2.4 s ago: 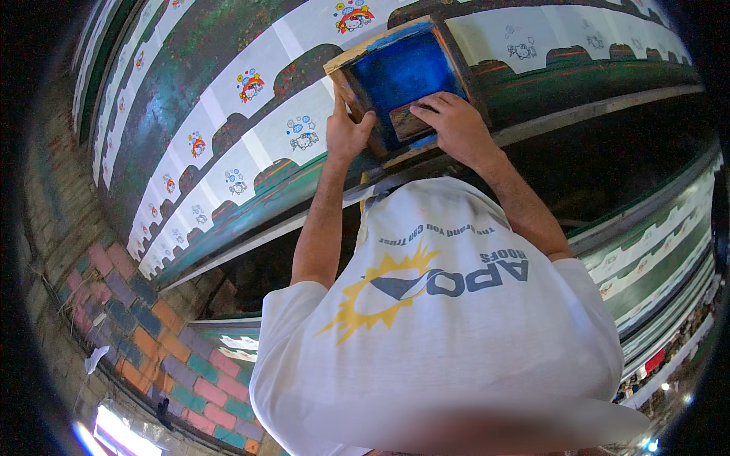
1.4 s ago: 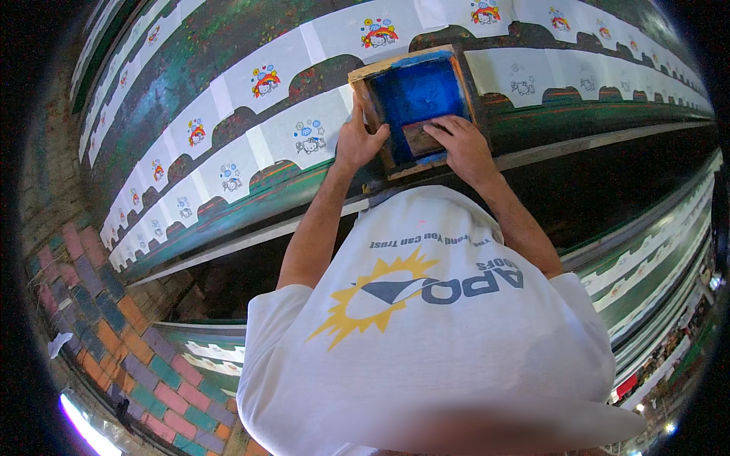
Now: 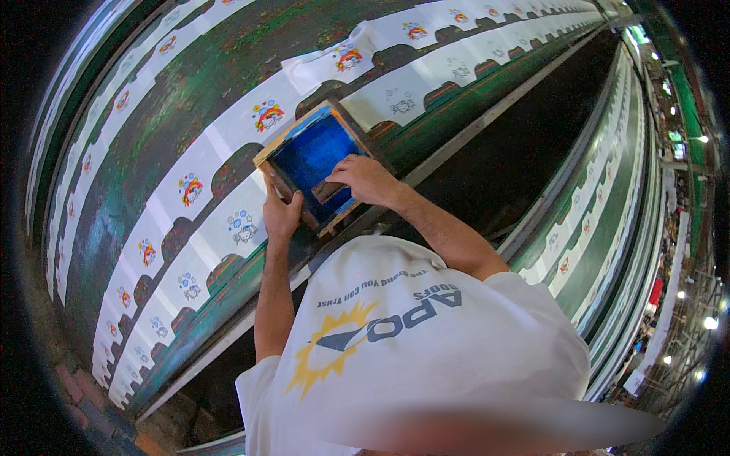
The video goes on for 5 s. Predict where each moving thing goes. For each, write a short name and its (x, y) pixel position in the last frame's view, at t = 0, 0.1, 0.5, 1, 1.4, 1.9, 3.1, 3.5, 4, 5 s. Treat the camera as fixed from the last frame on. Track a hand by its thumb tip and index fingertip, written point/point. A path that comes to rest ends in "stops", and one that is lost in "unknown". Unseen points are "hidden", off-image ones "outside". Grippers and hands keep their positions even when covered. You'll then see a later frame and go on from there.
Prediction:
wooden printing screen with blue ink: (321, 166) (319, 165) (320, 166) (318, 165) (370, 122) (392, 115) (401, 115) (400, 112) (404, 107) (447, 82)
small wooden squeegee: (331, 187) (329, 187) (331, 191) (329, 189) (384, 150) (403, 136) (388, 90) (415, 127) (420, 124) (465, 96)
left hand: (299, 194)/(264, 174) (298, 194)/(263, 173) (296, 191)/(262, 168) (294, 194)/(260, 171) (345, 158)/(306, 133) (366, 139)/(332, 116) (384, 137)/(340, 121) (383, 135)/(340, 117) (386, 133)/(345, 110) (432, 101)/(398, 82)
right hand: (350, 184)/(330, 180) (350, 186)/(330, 181) (351, 190)/(329, 183) (348, 188)/(327, 182) (403, 151)/(384, 142) (420, 139)/(403, 129) (402, 90)/(386, 84) (434, 124)/(412, 117) (438, 123)/(420, 116) (476, 101)/(463, 88)

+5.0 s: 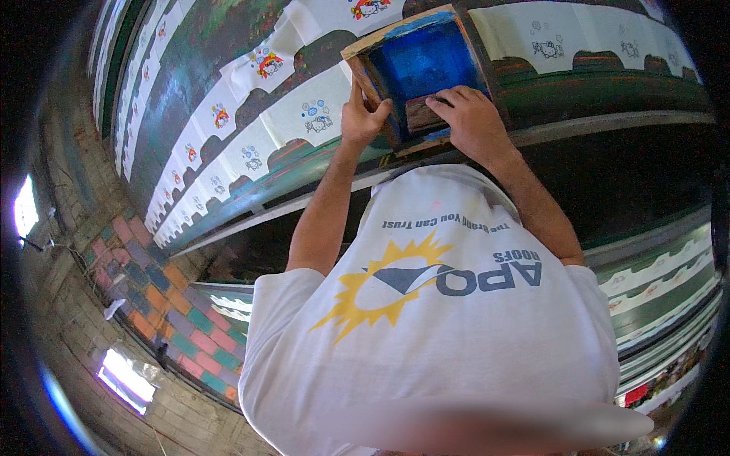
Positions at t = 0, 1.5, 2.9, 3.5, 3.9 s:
wooden printing screen with blue ink: (422, 78) (429, 78) (531, 54) (543, 56) (544, 53)
small wooden squeegee: (429, 112) (441, 109) (543, 61) (539, 30) (557, 84)
left hand: (390, 102)/(355, 69) (399, 101)/(355, 70) (500, 72)/(458, 31) (510, 72)/(465, 30) (516, 72)/(466, 31)
right hand: (450, 122)/(431, 100) (470, 116)/(444, 99) (562, 70)/(545, 51) (558, 36)/(539, 21) (582, 95)/(557, 73)

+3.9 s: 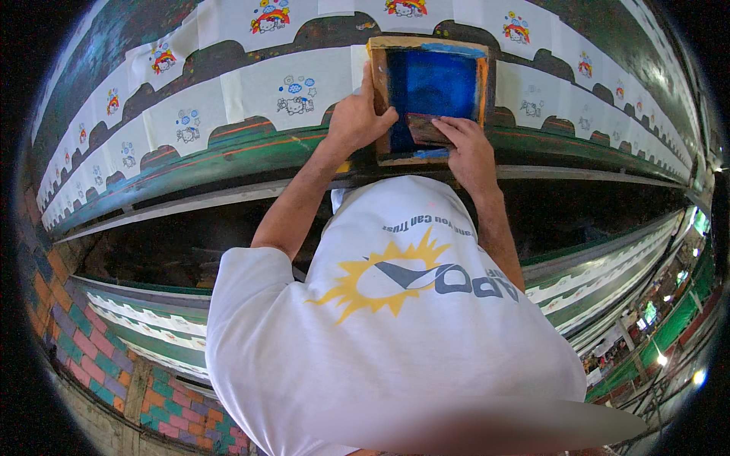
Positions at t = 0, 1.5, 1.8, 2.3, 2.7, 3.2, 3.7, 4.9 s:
wooden printing screen with blue ink: (430, 98) (505, 103) (513, 105) (518, 107) (515, 105) (573, 120) stops
small wooden squeegee: (432, 130) (520, 135) (521, 132) (524, 77) (520, 125) (569, 146) (572, 149) (578, 103)
left hand: (393, 111)/(358, 63) (477, 111)/(458, 64) (485, 110)/(468, 62) (490, 109)/(469, 61) (488, 109)/(467, 60) (546, 124)/(540, 80) (544, 118)/(537, 79) (555, 123)/(543, 81)
right hand: (457, 145)/(436, 120) (531, 146)/(526, 128) (534, 142)/(528, 125) (535, 88)/(529, 72) (533, 136)/(525, 118) (575, 157)/(573, 141) (577, 157)/(576, 144) (583, 112)/(580, 98)

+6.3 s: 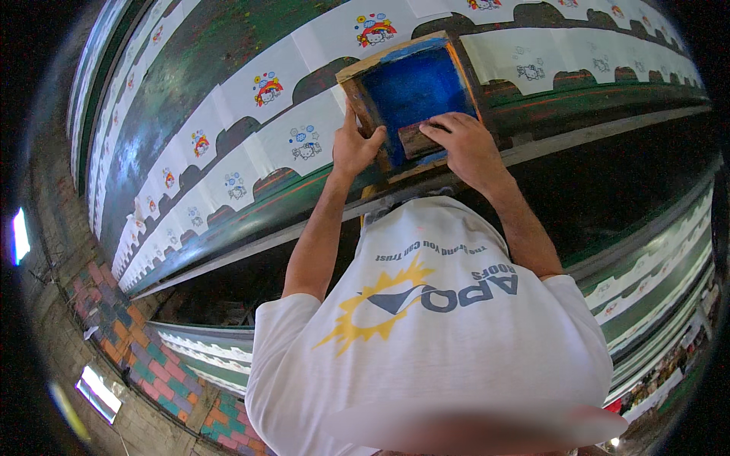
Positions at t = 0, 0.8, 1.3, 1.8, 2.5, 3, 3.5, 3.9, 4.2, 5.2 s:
wooden printing screen with blue ink: (413, 103) (411, 106) (412, 106) (412, 105) (414, 102) (418, 103) (418, 103) (419, 103) (413, 101) (510, 75)
small wooden squeegee: (422, 137) (403, 89) (392, 96) (416, 115) (432, 99) (443, 126) (422, 104) (414, 91) (427, 134) (523, 92)
left hand: (382, 131)/(344, 97) (379, 129)/(345, 94) (379, 123)/(346, 94) (373, 119)/(345, 95) (379, 118)/(352, 93) (384, 116)/(357, 99) (381, 115)/(347, 96) (382, 119)/(351, 98) (384, 125)/(342, 94) (483, 90)/(447, 52)
right hand: (444, 144)/(425, 126) (429, 91)/(403, 76) (418, 97)/(395, 85) (443, 116)/(418, 103) (456, 102)/(434, 87) (470, 137)/(448, 117) (442, 106)/(423, 93) (433, 93)/(414, 81) (450, 138)/(429, 121) (540, 109)/(528, 87)

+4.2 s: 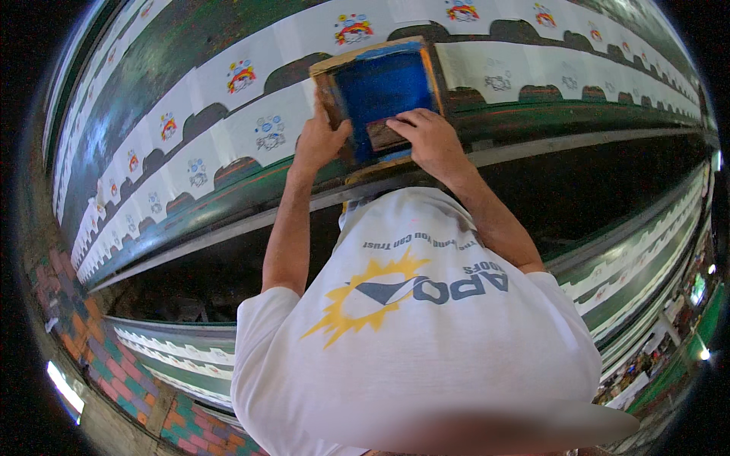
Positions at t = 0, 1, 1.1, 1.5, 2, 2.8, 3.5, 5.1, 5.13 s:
wooden printing screen with blue ink: (380, 101) (477, 84) (476, 84) (473, 87) (478, 86) (489, 92) (550, 82) (554, 89) (554, 89)
small wooden squeegee: (390, 133) (488, 101) (484, 102) (484, 88) (489, 112) (506, 96) (564, 111) stops
left hand: (349, 123)/(312, 89) (450, 97)/(419, 58) (448, 96)/(420, 58) (445, 97)/(421, 63) (449, 101)/(420, 60) (460, 102)/(422, 66) (523, 97)/(497, 56) (534, 96)/(506, 58) (534, 96)/(506, 59)
right hand: (412, 139)/(394, 121) (503, 119)/(494, 97) (500, 120)/(489, 98) (497, 98)/(487, 79) (505, 115)/(489, 99) (529, 102)/(508, 86) (576, 123)/(567, 102) (577, 110)/(566, 99) (577, 111)/(566, 100)

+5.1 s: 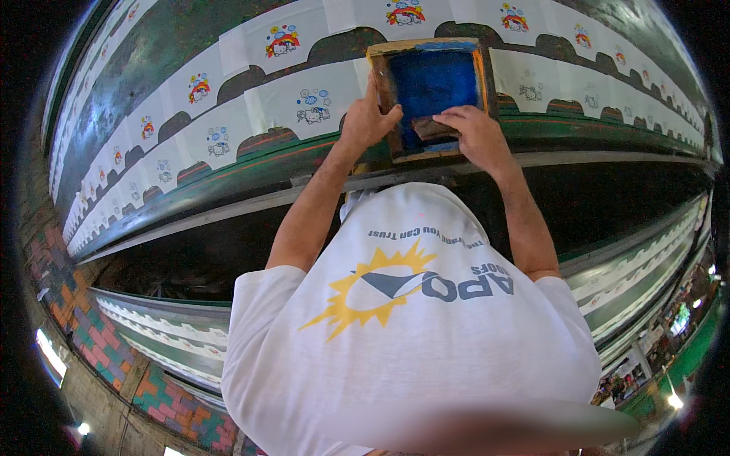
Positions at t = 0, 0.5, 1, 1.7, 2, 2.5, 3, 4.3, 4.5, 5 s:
wooden printing screen with blue ink: (432, 98) (433, 96) (442, 91) (508, 89) (504, 92) (512, 93) (521, 97) (578, 101) (576, 101) (572, 102)
small wooden squeegee: (435, 128) (435, 81) (447, 122) (524, 107) (517, 117) (518, 71) (530, 89) (584, 128) (585, 124) (587, 115)
left hand: (397, 111)/(364, 70) (401, 107)/(368, 67) (407, 109)/(373, 64) (483, 97)/(466, 56) (478, 99)/(461, 61) (485, 101)/(463, 61) (491, 106)/(463, 64) (554, 108)/(534, 65) stops
right hand: (456, 125)/(437, 112) (452, 89)/(438, 75) (476, 134)/(455, 112) (535, 125)/(529, 104) (530, 132)/(523, 110) (534, 84)/(521, 66) (547, 99)/(532, 80) (593, 139)/(588, 120) (594, 134)/(588, 117) (596, 120)/(588, 105)

